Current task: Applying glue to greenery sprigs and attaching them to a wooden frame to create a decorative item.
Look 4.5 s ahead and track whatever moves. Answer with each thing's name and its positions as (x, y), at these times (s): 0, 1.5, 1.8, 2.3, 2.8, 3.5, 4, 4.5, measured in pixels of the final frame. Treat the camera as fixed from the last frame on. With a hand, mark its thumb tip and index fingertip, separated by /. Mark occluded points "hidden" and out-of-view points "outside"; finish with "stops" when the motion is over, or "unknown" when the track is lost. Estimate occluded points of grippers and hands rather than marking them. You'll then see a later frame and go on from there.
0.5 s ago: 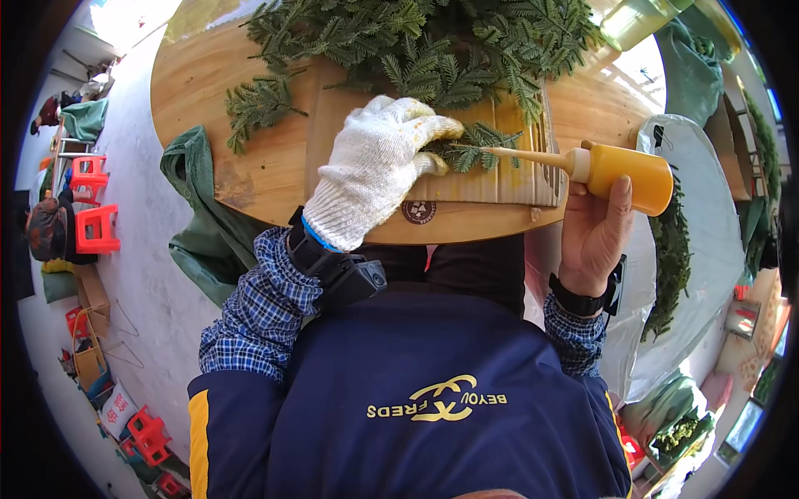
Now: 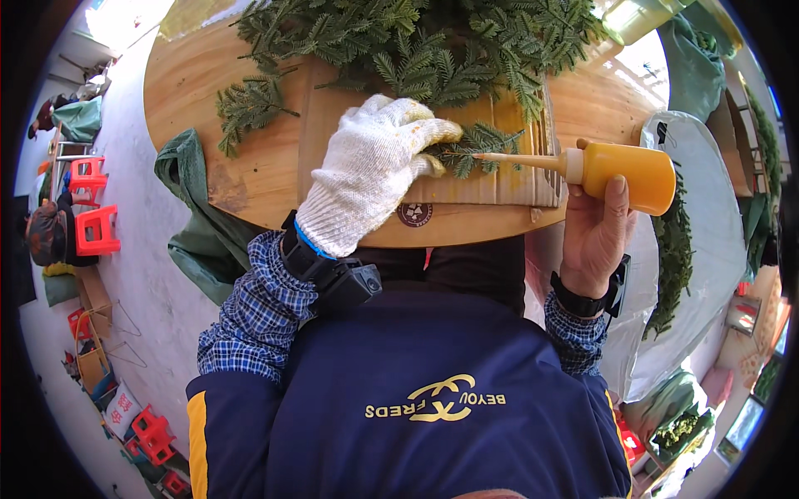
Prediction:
yellow glue squeeze bottle: (621, 175) (651, 205) (610, 195) (610, 192) (615, 197) (608, 181) (617, 174) (622, 159)
small green fir sprig: (474, 148) (479, 141) (476, 173) (470, 202) (204, 68) (237, 75) (161, 200) (190, 286)
bushy green fir sprig: (250, 107) (250, 107) (250, 107) (250, 107) (250, 107) (224, 100) (153, 241) (187, 309)
left hand: (434, 167)/(451, 130) (439, 174)/(445, 145) (428, 200)/(439, 180) (407, 209)/(423, 194) (190, 109)/(181, 95) (243, 104)/(216, 83) (177, 223)/(152, 222) (200, 300)/(188, 301)
right hand: (623, 181)/(622, 146) (664, 216)/(649, 181) (634, 210)/(607, 169) (630, 204)/(605, 165) (632, 211)/(612, 170) (625, 196)/(600, 158) (629, 185)/(610, 146) (640, 167)/(618, 127)

